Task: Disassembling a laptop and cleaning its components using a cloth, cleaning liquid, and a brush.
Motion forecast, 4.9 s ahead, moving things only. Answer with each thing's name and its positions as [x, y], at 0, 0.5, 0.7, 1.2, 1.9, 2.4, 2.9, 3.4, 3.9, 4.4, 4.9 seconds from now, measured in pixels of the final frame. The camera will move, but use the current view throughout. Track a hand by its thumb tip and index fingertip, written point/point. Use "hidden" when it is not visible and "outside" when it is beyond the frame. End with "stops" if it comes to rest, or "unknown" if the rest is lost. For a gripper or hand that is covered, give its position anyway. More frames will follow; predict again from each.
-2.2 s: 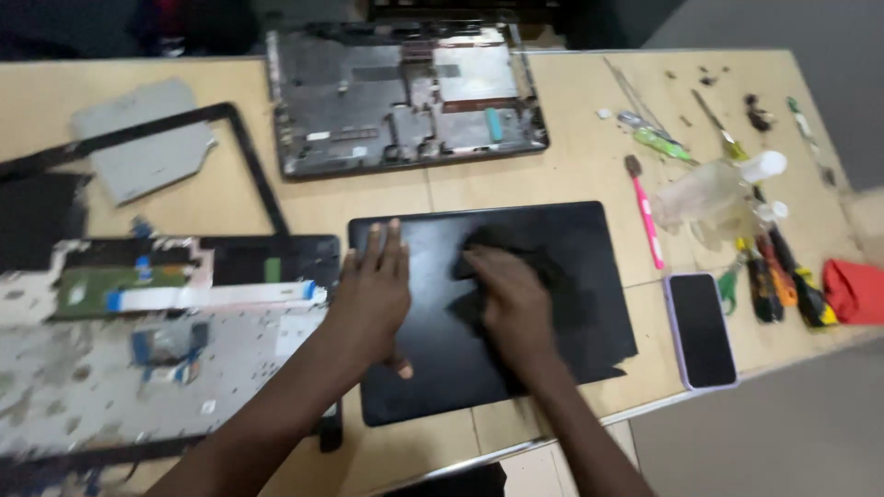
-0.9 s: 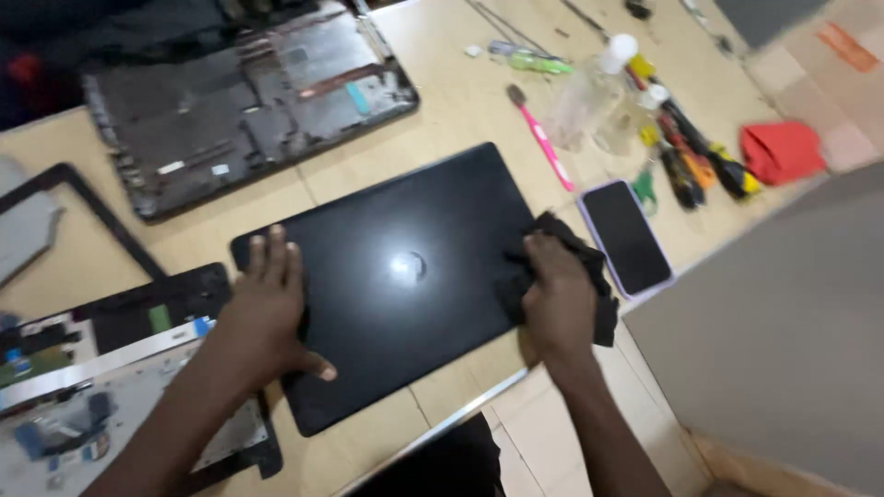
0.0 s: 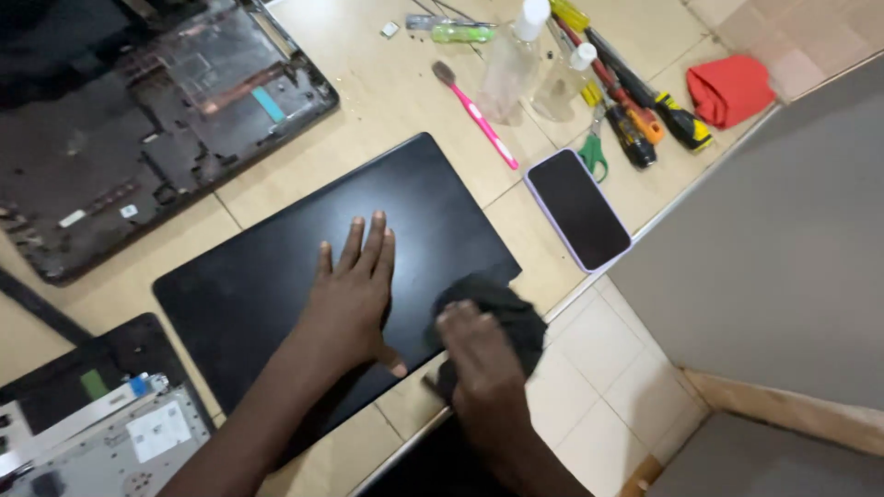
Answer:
black laptop lid: [340, 293] [340, 293] [340, 293] [340, 293] [340, 293] [340, 293] [340, 293] [340, 293] [340, 293] [337, 313] [345, 304]
black cleaning cloth: [492, 329] [524, 276] [468, 307] [501, 270] [502, 284] [492, 312] [451, 233] [279, 332] [270, 338] [501, 312] [501, 312]
left hand: [399, 381]/[392, 237] [402, 379]/[391, 239] [397, 359]/[392, 238] [401, 383]/[391, 242] [390, 369]/[388, 240] [396, 381]/[385, 235] [436, 384]/[428, 328] [421, 380]/[432, 342] [418, 365]/[413, 318] [291, 440]/[224, 411] [298, 431]/[221, 418]
right hand: [488, 358]/[452, 313] [494, 288]/[474, 252] [443, 323]/[415, 282] [475, 274]/[457, 226] [481, 276]/[463, 237] [476, 324]/[443, 274] [407, 240]/[414, 190] [264, 373]/[206, 339] [286, 373]/[231, 359] [500, 264]/[489, 250] [477, 261]/[504, 270]

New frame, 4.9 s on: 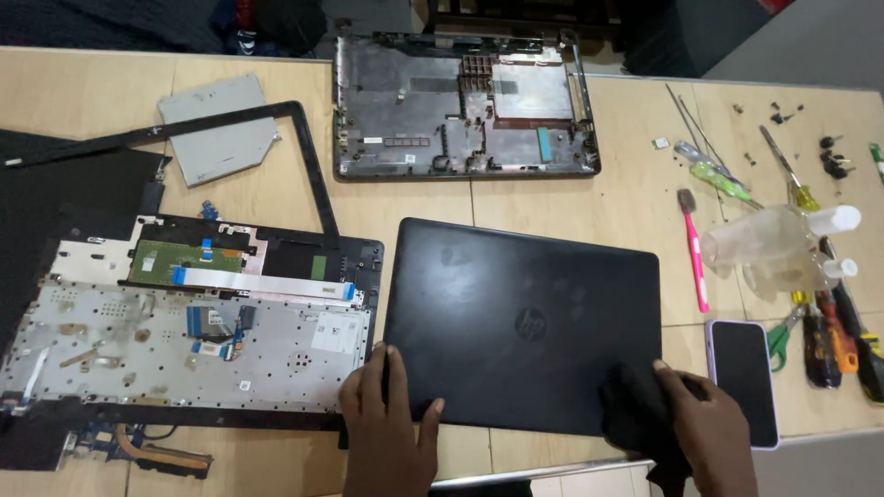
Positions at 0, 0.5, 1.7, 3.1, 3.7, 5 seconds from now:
black laptop lid: [525, 326] [530, 327] [438, 339] [212, 329] [224, 307] [224, 307]
black cleaning cloth: [646, 417] [640, 409] [579, 385] [368, 393] [608, 236] [680, 396]
laptop bottom case: [464, 108] [464, 108] [464, 108] [464, 108] [464, 108] [557, 275]
left hand: [439, 400]/[394, 351] [403, 362]/[382, 339] [234, 379]/[251, 359] [10, 343]/[8, 348] [333, 141]/[307, 117] [408, 324]/[401, 304]
right hand: [659, 364]/[662, 383] [658, 365]/[668, 379] [605, 349]/[581, 323] [353, 349]/[368, 360] [590, 198]/[579, 192] [713, 357]/[698, 328]

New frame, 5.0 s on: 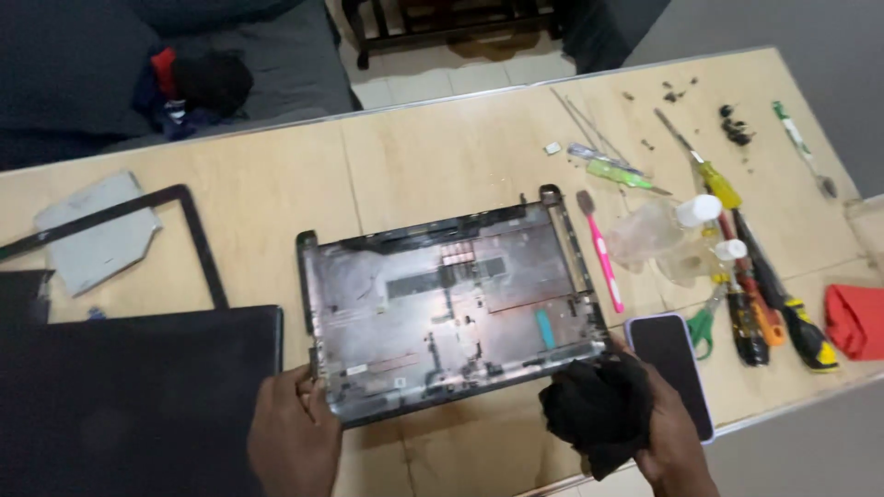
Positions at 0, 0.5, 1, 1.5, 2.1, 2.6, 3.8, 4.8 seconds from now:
black cleaning cloth: [597, 411] [523, 397] [393, 464] outside outside outside outside [347, 496]
small clear bottle with white cap: [698, 262] [698, 262] [710, 264] [581, 340] [488, 352] [487, 323] [398, 287] [478, 308]
left hand: [316, 387]/[309, 367] [511, 412]/[481, 342] [365, 452]/[366, 430] outside/[319, 478] outside/[319, 455] outside/[303, 463] outside/[304, 458] [332, 485]/[340, 446]
right hand: [620, 367]/[610, 335] [567, 364]/[539, 348] [684, 272]/[714, 256] [590, 364]/[596, 329] [504, 364]/[502, 335] [494, 335]/[492, 306] [405, 296]/[411, 267] [485, 320]/[494, 297]

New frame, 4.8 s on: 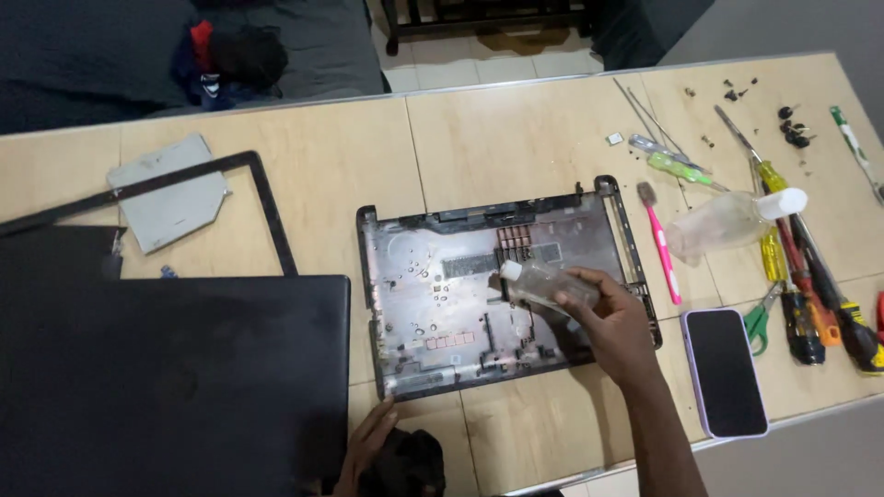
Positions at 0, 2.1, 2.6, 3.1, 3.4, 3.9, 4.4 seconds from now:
black cleaning cloth: [406, 464] hidden hidden [424, 455] [420, 477] outside [353, 466]
small clear bottle with white cap: [550, 286] [656, 334] [739, 318] [774, 256] [745, 259] stops
pink toothbrush: [662, 243] [662, 243] [662, 243] [662, 243] [662, 243] [676, 256] [479, 327]
right hand: [559, 296]/[564, 275] [660, 348]/[662, 329] [733, 342]/[742, 317] [745, 266]/[782, 241] [708, 296]/[708, 297] [707, 309]/[700, 315] [530, 359]/[502, 336]

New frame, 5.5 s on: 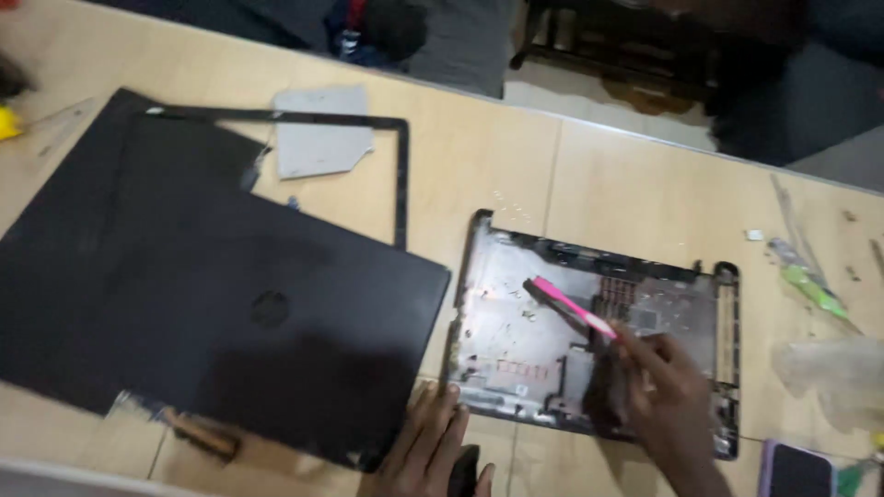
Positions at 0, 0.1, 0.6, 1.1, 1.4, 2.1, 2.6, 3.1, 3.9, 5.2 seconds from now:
pink toothbrush: [586, 315] [581, 314] [518, 313] [517, 268] [574, 286] [620, 293] [607, 345] [535, 392] [632, 457] [650, 333]
left hand: [492, 466]/[468, 407] [512, 435]/[480, 370] [506, 408]/[464, 316] [502, 405]/[457, 312] [523, 393]/[478, 286] [527, 396]/[507, 286] [523, 394]/[511, 284] [509, 405]/[521, 295] [492, 393]/[522, 297] [508, 381]/[557, 305]
right hand: [625, 355]/[618, 326] [618, 368]/[614, 325] [550, 365]/[535, 319] [551, 318]/[537, 271] [604, 325]/[609, 298] [654, 310]/[654, 301] [620, 402]/[621, 373] [543, 466]/[549, 424] outside [644, 401]/[667, 358]

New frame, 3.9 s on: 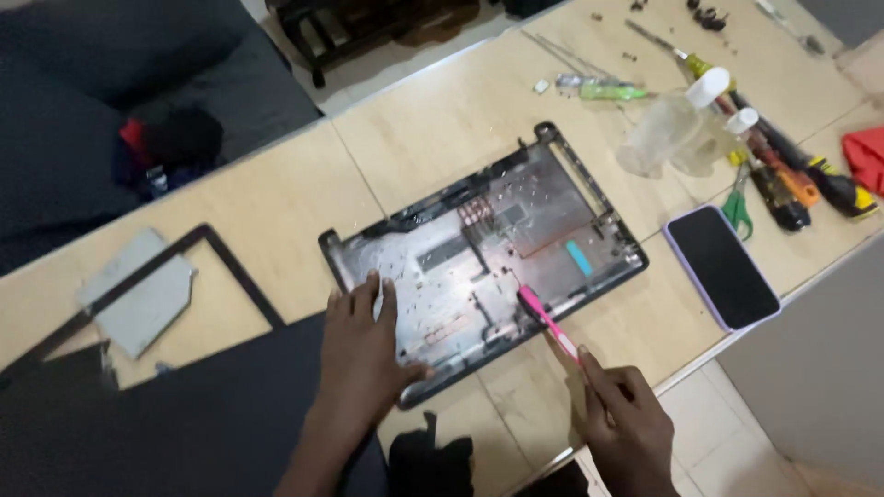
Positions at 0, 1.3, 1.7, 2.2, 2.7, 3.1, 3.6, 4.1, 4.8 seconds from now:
pink toothbrush: [554, 329] [498, 229] [521, 193] [535, 195] [547, 257] [595, 247] [562, 301] [564, 305] [536, 326]
left hand: [432, 370]/[389, 280] [451, 345]/[434, 259] [430, 323]/[427, 264] [440, 306]/[429, 257] [449, 359]/[430, 252] [451, 369]/[431, 254] [446, 362]/[416, 250] [456, 356]/[422, 248] [459, 355]/[423, 242]
right hand: [593, 382]/[582, 354] [536, 279]/[523, 235] [545, 230]/[536, 205] [566, 234]/[565, 254] [577, 298]/[569, 266] [609, 287]/[611, 261] [583, 336]/[582, 341] [576, 350]/[578, 323] [555, 370]/[556, 340]

